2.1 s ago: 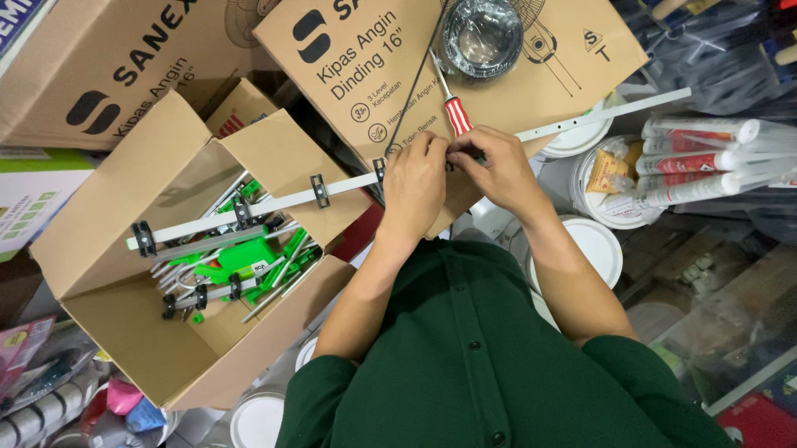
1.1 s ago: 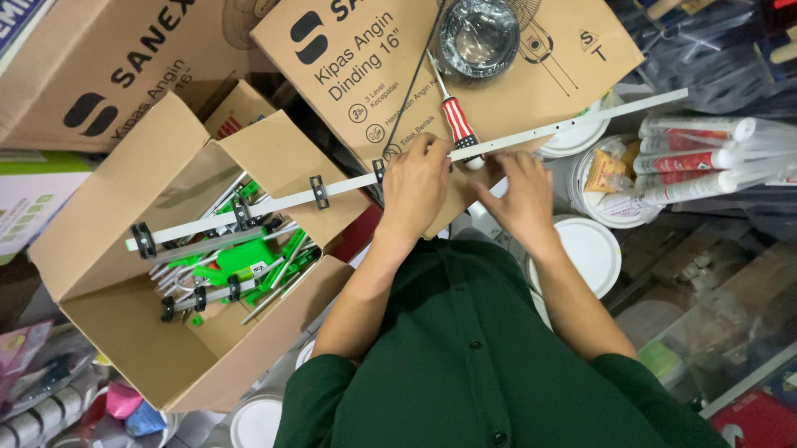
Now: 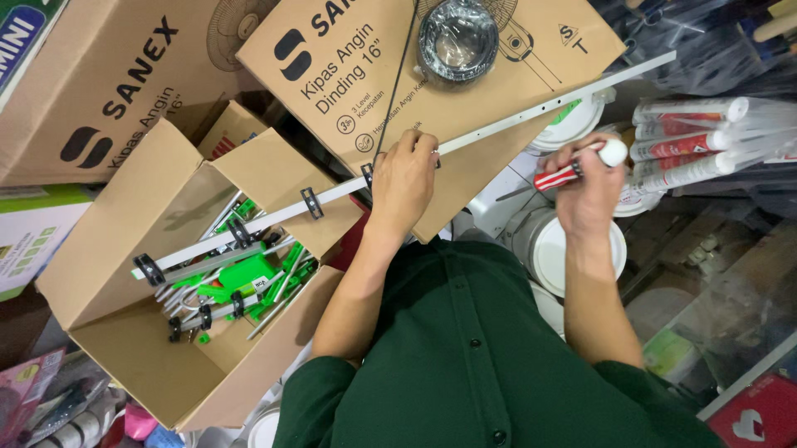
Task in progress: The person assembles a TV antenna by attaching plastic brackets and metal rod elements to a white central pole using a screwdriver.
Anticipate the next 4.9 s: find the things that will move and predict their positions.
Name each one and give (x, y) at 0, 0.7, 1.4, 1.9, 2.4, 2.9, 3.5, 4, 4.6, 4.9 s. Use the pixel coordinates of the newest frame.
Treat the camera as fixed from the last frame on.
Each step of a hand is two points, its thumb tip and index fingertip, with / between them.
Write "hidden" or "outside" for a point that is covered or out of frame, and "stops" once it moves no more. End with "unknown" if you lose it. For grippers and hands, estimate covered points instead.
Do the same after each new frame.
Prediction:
screwdriver with stars-and-stripes handle: (560, 175) (477, 159) (462, 158) (444, 153) (530, 134) (502, 110) (484, 107) (476, 107) (451, 108) (444, 110)
small black plastic bracket: (437, 157) (427, 149) (429, 146) (424, 142) stops
left hand: (436, 156)/(433, 148) (425, 146)/(423, 138) (428, 143)/(424, 136) (423, 143)/(422, 136) (420, 139)/(421, 135) (422, 142)/(422, 138) (425, 150)/(420, 139) (418, 148)/(420, 136) (431, 161)/(414, 123) (428, 157)/(413, 128)
right hand: (583, 156)/(586, 145) (448, 156)/(454, 110) (438, 160)/(446, 138) (427, 158)/(433, 137) (505, 125)/(527, 96) (530, 100)/(544, 63) (499, 98)/(517, 58) (487, 98)/(509, 44) (446, 100)/(473, 57) (427, 117)/(451, 46)

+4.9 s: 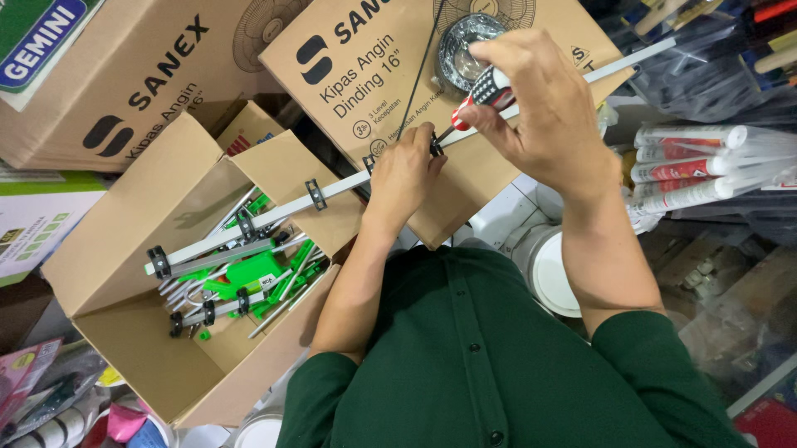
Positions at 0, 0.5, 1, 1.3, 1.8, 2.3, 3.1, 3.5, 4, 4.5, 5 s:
screwdriver with stars-and-stripes handle: (476, 102) (469, 105) (464, 103) (462, 100) (465, 101) (467, 100) (506, 133) (489, 145) (480, 153) stops
small black plastic bracket: (436, 146) (435, 146) (435, 145) (436, 144) (435, 145) (429, 140) (400, 97) (392, 94) (387, 93) (399, 92) (396, 95)
left hand: (442, 161)/(429, 131) (441, 162)/(427, 136) (442, 162)/(431, 132) (441, 163)/(431, 132) (443, 161)/(428, 130) (434, 158)/(425, 122) (400, 112)/(395, 95) (386, 108)/(384, 94) (372, 106)/(376, 88) (386, 105)/(396, 84) (387, 109)/(396, 91)
right hand: (451, 115)/(480, 47) (464, 118)/(469, 74) (443, 106)/(479, 69) (450, 108)/(467, 66) (462, 113)/(467, 74) (467, 95)/(483, 59) (522, 156)/(569, 138) (517, 173)/(539, 149) (505, 188)/(526, 158) (521, 186)/(523, 165) (528, 172)/(511, 170)

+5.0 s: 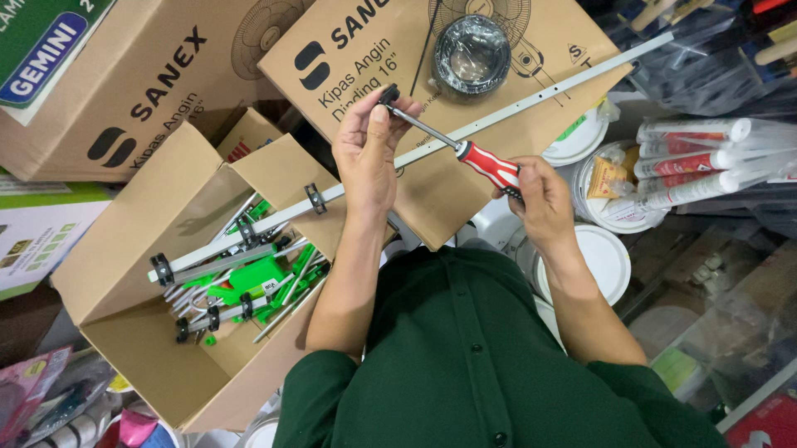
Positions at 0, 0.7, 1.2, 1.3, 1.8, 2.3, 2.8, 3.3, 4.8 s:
screwdriver with stars-and-stripes handle: (472, 154) (486, 156) (492, 166) (493, 169) (499, 172) (497, 174) (522, 158) (515, 124) hidden
small black plastic bracket: (389, 96) (406, 107) (420, 124) (428, 129) (427, 138) (421, 144) (416, 138) (434, 139) (427, 142)
left hand: (379, 110)/(388, 92) (403, 122)/(406, 99) (419, 141)/(419, 117) (425, 145)/(426, 123) (424, 153)/(427, 132) (419, 161)/(419, 140) (414, 147)/(416, 131) (427, 133)/(431, 118) (421, 126)/(427, 126)
right hand: (523, 169)/(506, 168) (528, 178)/(518, 164) (539, 162)/(512, 171) (532, 179)/(518, 171) (537, 187)/(536, 171) (536, 184)/(529, 174) (568, 166)/(581, 148) (531, 112)/(563, 99) (437, 165)/(428, 146)

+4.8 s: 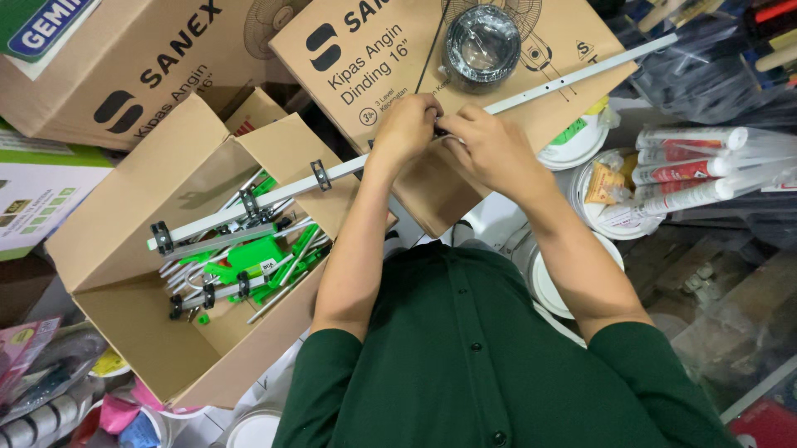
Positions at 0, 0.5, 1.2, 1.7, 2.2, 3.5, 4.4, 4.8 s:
white antenna pole with black brackets: (415, 142) (405, 144) (390, 146) (384, 147) (385, 147) (397, 157) (409, 156) (414, 151)
small black plastic bracket: (437, 123) (431, 124) (437, 116) (438, 116) (441, 117) (452, 128) stops
left hand: (432, 109)/(437, 110) (445, 169)/(442, 160) (429, 135)/(430, 125) (436, 135)/(434, 123) (437, 134)/(434, 123) (442, 144)/(441, 133) (442, 144)/(438, 136) (447, 138)/(452, 130)
right hand: (448, 144)/(439, 125) (445, 138)/(444, 125) (450, 123)/(451, 110) (454, 124)/(450, 110) (456, 127)/(452, 113) (456, 145)/(452, 120) stops

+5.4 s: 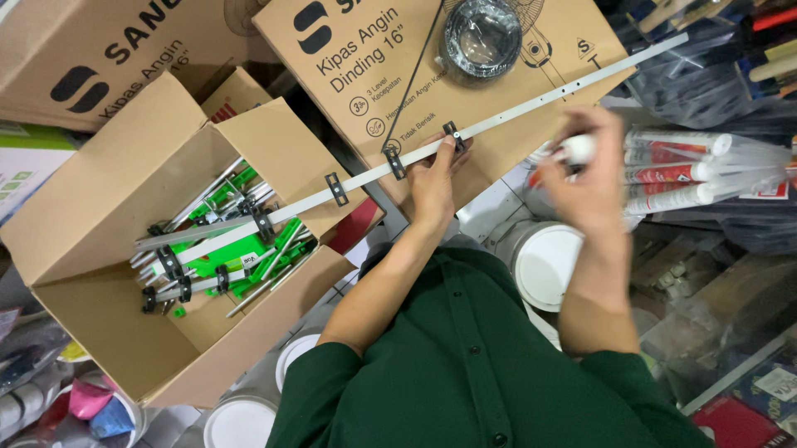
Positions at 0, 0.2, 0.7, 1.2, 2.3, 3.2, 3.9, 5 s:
screwdriver with stars-and-stripes handle: (558, 159) (601, 111) (527, 100) (520, 101) (479, 158) (479, 158) (478, 160) (506, 159)
left hand: (447, 140)/(447, 132) (445, 141)/(446, 133) (446, 144)/(448, 134) (445, 144)/(448, 136) (445, 141)/(444, 134) (444, 141)/(444, 134) (440, 140)/(443, 136) (446, 125)/(460, 118)
right hand: (541, 158)/(570, 107) (637, 105)/(670, 91) (545, 74)/(573, 60) (537, 72)/(562, 61) (458, 151)/(462, 134) (459, 149)/(463, 136) (457, 150)/(462, 137) (483, 156)/(497, 116)

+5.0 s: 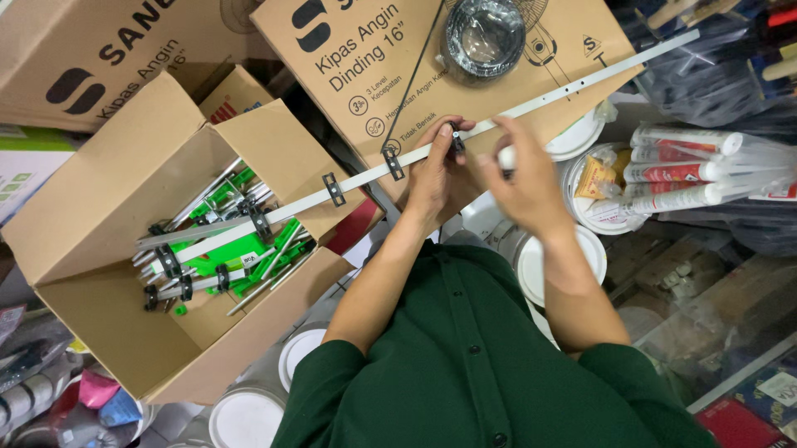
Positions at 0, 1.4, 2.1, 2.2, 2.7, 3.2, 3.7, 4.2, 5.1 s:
screwdriver with stars-and-stripes handle: (506, 163) (519, 96) (513, 98) (500, 95) (461, 83) (471, 84) (472, 81) (480, 82) (479, 78)
left hand: (446, 126)/(460, 119) (446, 130)/(461, 122) (446, 131)/(462, 122) (444, 129)/(461, 122) (440, 129)/(455, 119) (439, 129)/(453, 119) (442, 143)/(449, 115) stops
right hand: (483, 159)/(498, 118) (550, 57)/(559, 48) (521, 65)/(535, 49) (509, 90)/(518, 43) (454, 85)/(468, 44) (467, 77)/(482, 31) (478, 72)/(484, 21) (481, 73)/(508, 31) (474, 70)/(503, 21)

